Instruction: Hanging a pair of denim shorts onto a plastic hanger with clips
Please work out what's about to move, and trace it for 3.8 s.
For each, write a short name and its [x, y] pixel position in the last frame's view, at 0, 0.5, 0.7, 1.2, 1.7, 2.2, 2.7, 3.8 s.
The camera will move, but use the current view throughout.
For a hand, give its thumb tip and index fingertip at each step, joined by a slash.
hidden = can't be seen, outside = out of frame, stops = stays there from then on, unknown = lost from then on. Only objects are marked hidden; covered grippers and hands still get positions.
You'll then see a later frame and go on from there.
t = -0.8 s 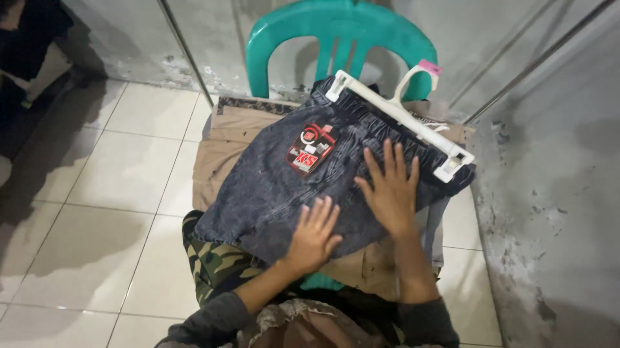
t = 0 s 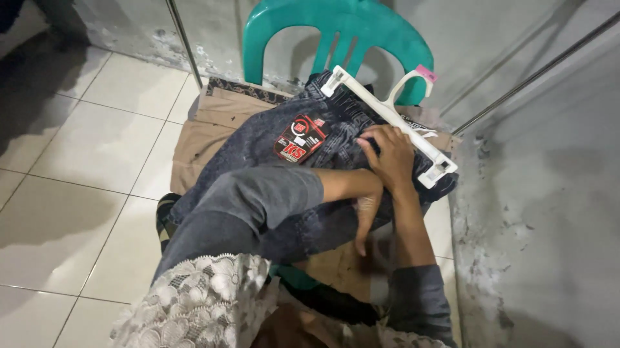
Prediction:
dark denim shorts: [315, 169] [316, 173] [316, 172] [318, 176] [307, 172] [303, 169] [300, 167] [307, 172]
red and black clothing tag: [299, 139] [299, 139] [299, 139] [302, 116] [276, 110] stops
left hand: [370, 253]/[371, 225] [365, 242]/[361, 223] [337, 211]/[339, 178] [328, 142]/[316, 126] [329, 138]/[322, 139] [336, 211]/[327, 214] [338, 217]/[329, 217] [304, 159]/[292, 131]
right hand: [358, 142]/[363, 139] [361, 138]/[364, 137] [363, 135]/[367, 135] [364, 133]/[369, 135] [333, 153]/[328, 149] [309, 157]/[323, 155] [311, 157]/[320, 156] [373, 136]/[387, 115]

